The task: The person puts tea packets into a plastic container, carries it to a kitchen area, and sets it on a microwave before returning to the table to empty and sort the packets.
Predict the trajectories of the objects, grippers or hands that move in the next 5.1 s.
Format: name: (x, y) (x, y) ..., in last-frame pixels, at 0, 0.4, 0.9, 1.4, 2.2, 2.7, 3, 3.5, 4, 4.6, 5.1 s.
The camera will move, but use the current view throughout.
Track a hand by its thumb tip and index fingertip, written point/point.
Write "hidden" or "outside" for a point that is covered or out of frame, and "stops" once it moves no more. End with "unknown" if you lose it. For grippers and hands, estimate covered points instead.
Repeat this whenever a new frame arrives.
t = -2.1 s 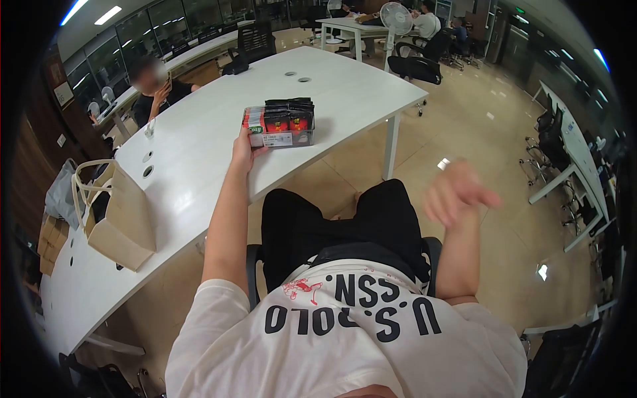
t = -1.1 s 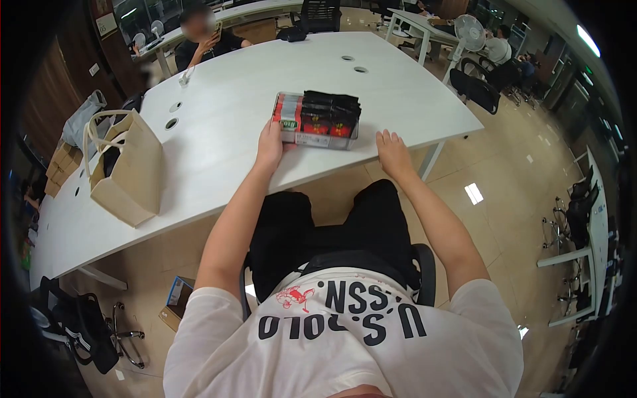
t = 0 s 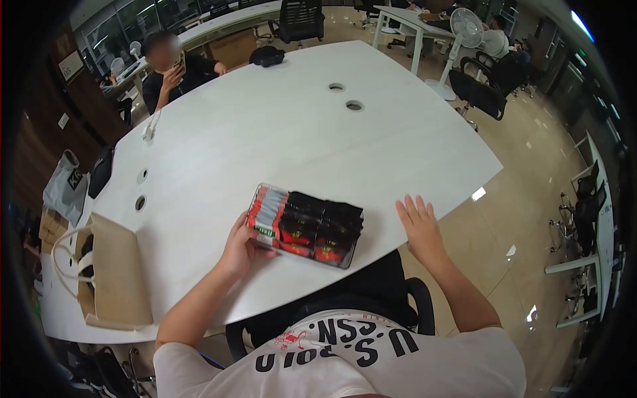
clear plastic container: (305, 232) (273, 210) (267, 207) (256, 197) (264, 200) (262, 192) (248, 155) (255, 164) (264, 162) (251, 159) (245, 154)
bunch of red, black and orange tea packets: (309, 223) (275, 199) (266, 195) (256, 184) (263, 187) (260, 179) (244, 139) (251, 146) (246, 155) (229, 168) (224, 171)
left hand: (256, 230)/(264, 209) (232, 231)/(245, 214) (227, 226)/(229, 207) (219, 213)/(223, 199) (233, 216)/(235, 210) (224, 194)/(228, 206) (206, 160)/(223, 168) (221, 175)/(231, 177) (257, 204)/(217, 165) (254, 202)/(245, 178) (240, 188)/(224, 165)
right hand: (413, 225)/(400, 203) (401, 248)/(403, 214) (307, 148)/(291, 162) (300, 149)/(280, 163) (305, 149)/(286, 156) (300, 144)/(281, 159) (277, 132)/(271, 123) (273, 149)/(285, 115) (254, 157)/(248, 105) (260, 174)/(250, 113) (254, 179)/(250, 119)

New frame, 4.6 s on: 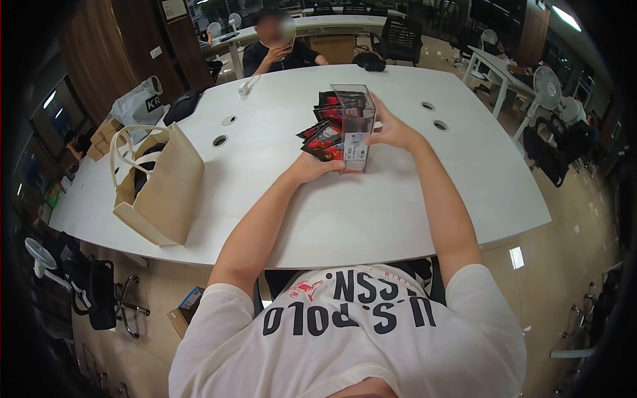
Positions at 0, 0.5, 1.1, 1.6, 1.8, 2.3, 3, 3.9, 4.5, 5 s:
clear plastic container: (354, 129) (350, 124) (349, 124) (354, 123) (358, 123) (364, 122) (383, 119) (360, 103) (337, 113) (388, 94)
bunch of red, black and orange tea packets: (332, 129) (326, 132) (324, 131) (324, 130) (325, 129) (326, 130) (334, 146) (327, 157) (330, 165) (334, 156)
left hand: (345, 165)/(342, 145) (336, 150)/(325, 129) (334, 149)/(324, 133) (327, 147)/(323, 133) (325, 146)/(321, 133) (325, 147)/(318, 131) (323, 152)/(311, 132) (331, 156)/(304, 114) (343, 163)/(339, 128) (338, 156)/(327, 117)
right hand: (359, 143)/(363, 93) (352, 145)/(361, 98) (352, 144)/(362, 96) (356, 144)/(366, 97) (360, 142)/(368, 98) (366, 140)/(367, 109) (388, 133)/(385, 111) (359, 125)/(366, 91) (348, 143)/(352, 89) (389, 103)/(395, 80)

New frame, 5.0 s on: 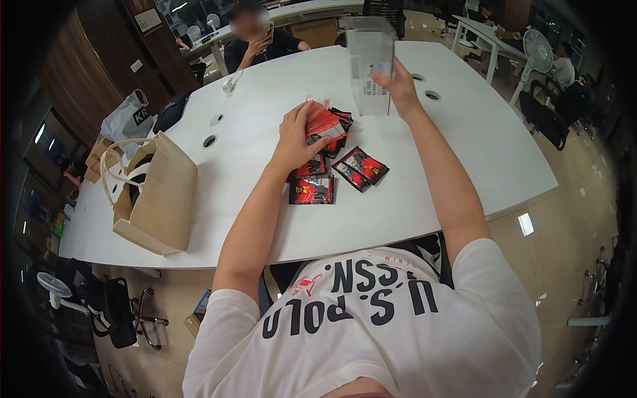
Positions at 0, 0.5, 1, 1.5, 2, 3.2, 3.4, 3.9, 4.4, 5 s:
clear plastic container: (370, 68) (408, 75) (430, 89) (424, 88) (431, 90) stops
left hand: (327, 139)/(310, 100) (323, 130)/(296, 109) stops
right hand: (372, 76)/(376, 53) (424, 71)/(408, 69) (435, 82)/(425, 83) (433, 82)/(423, 84) (431, 82)/(425, 85) (437, 83)/(430, 100) (442, 85)/(428, 103) stops

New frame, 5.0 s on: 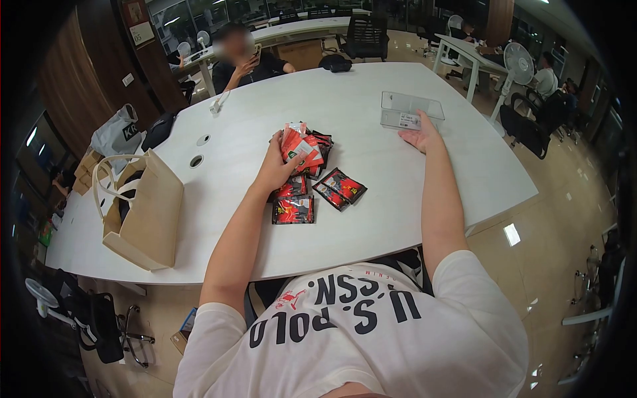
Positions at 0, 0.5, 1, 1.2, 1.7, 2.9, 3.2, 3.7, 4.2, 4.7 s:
left hand: (304, 154)/(281, 132) (304, 155)/(281, 132) (301, 159)/(280, 134) (301, 161)/(283, 133) (307, 162)/(298, 136) (314, 182)/(300, 127) (290, 153)/(267, 125) (293, 163)/(276, 146) (276, 145)/(256, 133) (270, 139)/(264, 127)
right hand: (417, 108)/(407, 123) (414, 109)/(405, 126) (344, 192)/(336, 145) (336, 201)/(332, 146) (332, 195)/(332, 145) (311, 168)/(329, 130) (315, 166)/(331, 136) (327, 151)/(346, 126) (325, 148)/(346, 125) (332, 145)/(346, 118)

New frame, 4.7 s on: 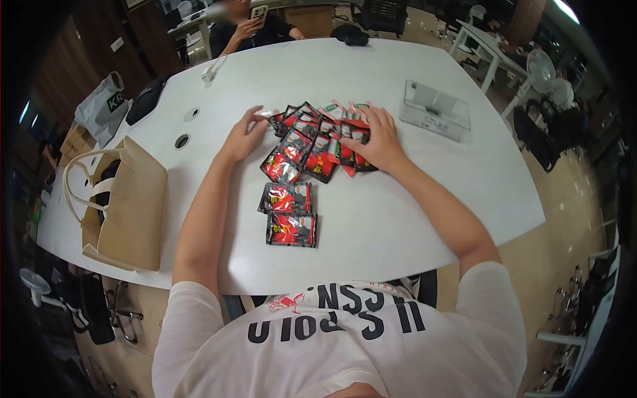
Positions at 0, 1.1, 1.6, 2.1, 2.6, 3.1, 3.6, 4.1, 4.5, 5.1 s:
bunch of red, black and orange tea packets: (313, 148) (311, 152) (319, 165) (325, 165) (325, 164) (321, 170) (325, 172) (322, 175) (314, 176) (310, 169)
left hand: (268, 125)/(263, 107) (261, 116)/(251, 106) (317, 139)/(299, 114) (331, 174)/(328, 128) (330, 182)/(326, 133) (323, 185)/(320, 135) (325, 196)/(333, 144) (304, 214)/(287, 157) (292, 259)/(276, 203) (282, 225)/(288, 185)
right hand: (344, 142)/(365, 110) (347, 143)/(355, 136) (337, 156)/(347, 133) (339, 158)/(357, 115) (350, 145)/(350, 132) (351, 134)/(349, 131) (347, 128)/(348, 125) (345, 151)/(347, 141) (326, 191)/(351, 157) (324, 169)/(326, 156)

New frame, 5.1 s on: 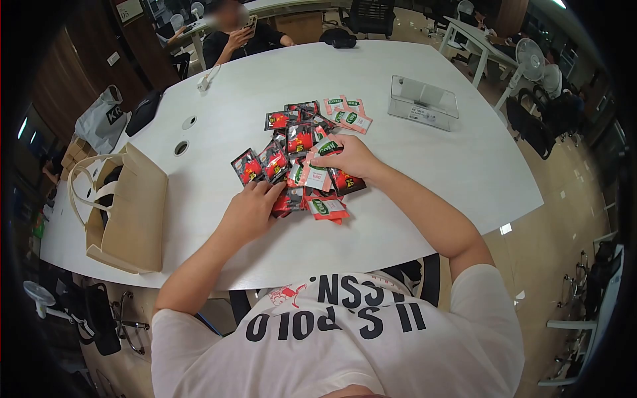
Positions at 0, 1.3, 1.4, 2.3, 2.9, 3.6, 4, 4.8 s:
bunch of red, black and orange tea packets: (302, 163) (306, 141) (298, 143) (305, 148) (305, 151) (308, 153) (311, 151) (314, 155)
left hand: (278, 218)/(282, 180) (292, 167)/(286, 120) (277, 157)/(265, 114) (284, 157)/(276, 128) (307, 133)/(292, 116) (305, 131)/(296, 125) (291, 122)/(283, 125) (281, 110)/(278, 104)
right hand: (315, 162)/(316, 151) (346, 100)/(349, 101) (322, 109)/(330, 105) (312, 128)/(328, 123) (314, 116)/(332, 107) (320, 113)/(322, 114) (353, 95)/(355, 96) (349, 96)/(350, 98)

